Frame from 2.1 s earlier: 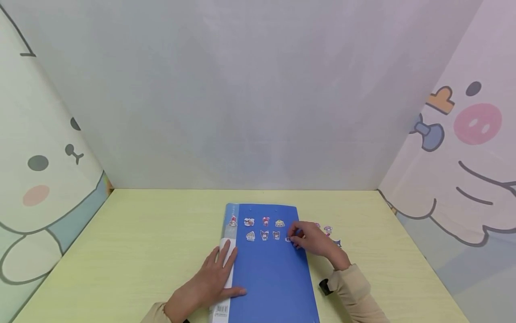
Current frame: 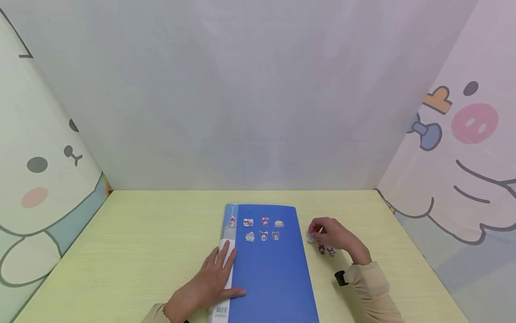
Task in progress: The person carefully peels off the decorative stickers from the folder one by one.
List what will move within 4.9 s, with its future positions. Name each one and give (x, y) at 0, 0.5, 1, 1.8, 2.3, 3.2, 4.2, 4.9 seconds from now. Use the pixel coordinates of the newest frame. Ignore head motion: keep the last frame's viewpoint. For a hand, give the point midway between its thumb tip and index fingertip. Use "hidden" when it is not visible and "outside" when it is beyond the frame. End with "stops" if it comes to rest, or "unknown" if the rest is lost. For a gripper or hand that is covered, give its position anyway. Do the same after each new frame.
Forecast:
purple-eared Kuromi sticker: (276, 236) (276, 236) (276, 236) (276, 236) (276, 236) (276, 236) (276, 236) (291, 238)
right hand: (313, 238) (312, 242) (311, 241) (296, 235) (287, 237) (280, 241) (279, 240) (292, 238)

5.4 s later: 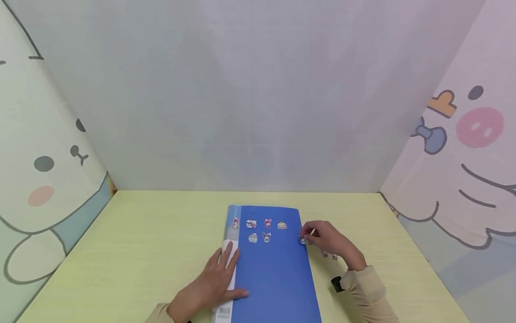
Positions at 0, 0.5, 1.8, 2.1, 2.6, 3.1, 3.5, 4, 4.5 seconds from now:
purple-eared Kuromi sticker: (303, 240) (309, 241) (316, 250) stops
right hand: (305, 241) (311, 243) (319, 251) (313, 247) (301, 242) (294, 238) (289, 233) (285, 232) (285, 232)

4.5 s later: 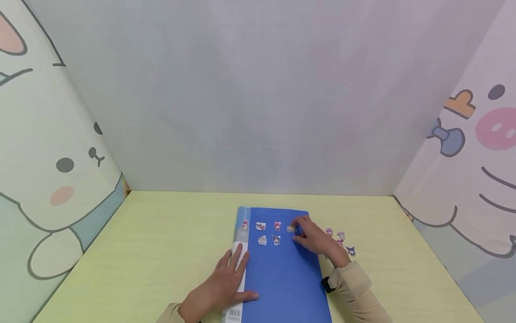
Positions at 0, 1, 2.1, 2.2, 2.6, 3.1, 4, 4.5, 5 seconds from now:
cream and yellow cartoon sticker: (291, 229) (293, 229) (302, 230) (305, 229) (318, 228) (322, 234) hidden hidden hidden
right hand: (294, 235) (295, 233) (306, 231) (308, 230) (320, 228) (324, 233) (319, 233) (308, 233) (299, 234)

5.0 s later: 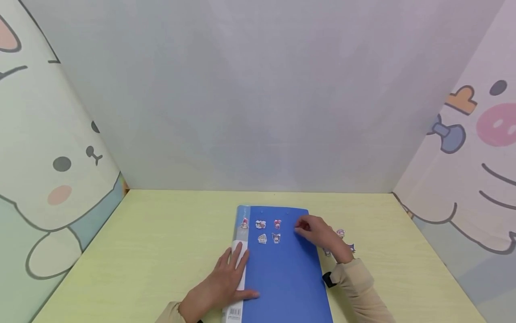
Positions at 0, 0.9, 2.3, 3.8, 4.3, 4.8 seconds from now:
dark-eared Kuromi sticker: (277, 238) (277, 238) (276, 239) (293, 239) (301, 247) (311, 254)
right hand: (297, 232) (284, 237) (278, 242) (295, 240) (303, 247) (313, 253)

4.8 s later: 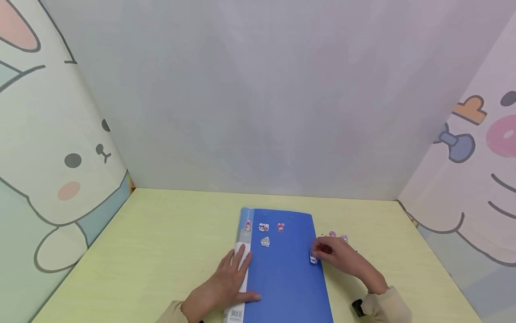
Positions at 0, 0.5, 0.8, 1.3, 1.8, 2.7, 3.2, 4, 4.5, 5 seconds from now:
dark-eared Kuromi sticker: (314, 258) (324, 265) (329, 269) (334, 271) stops
right hand: (315, 258) (325, 264) (331, 267) (334, 270) (332, 266) (313, 249) (302, 247) (288, 245) (278, 244) (272, 244)

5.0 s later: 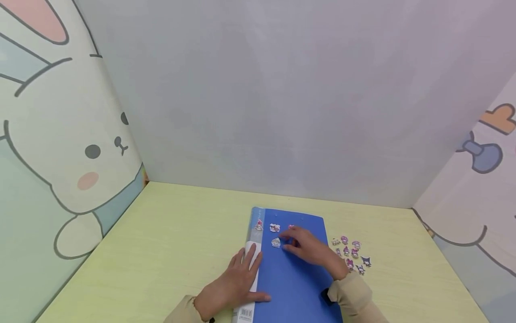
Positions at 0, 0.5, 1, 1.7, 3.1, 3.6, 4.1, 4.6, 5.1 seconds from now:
white Cinnamoroll sticker: (276, 243) (276, 243) (275, 242) (276, 244) (298, 247) (311, 253) (327, 261) (343, 274) (359, 282)
right hand: (282, 246) (280, 246) (277, 246) (278, 247) (301, 249) (315, 254) (329, 261) (346, 272) (360, 281)

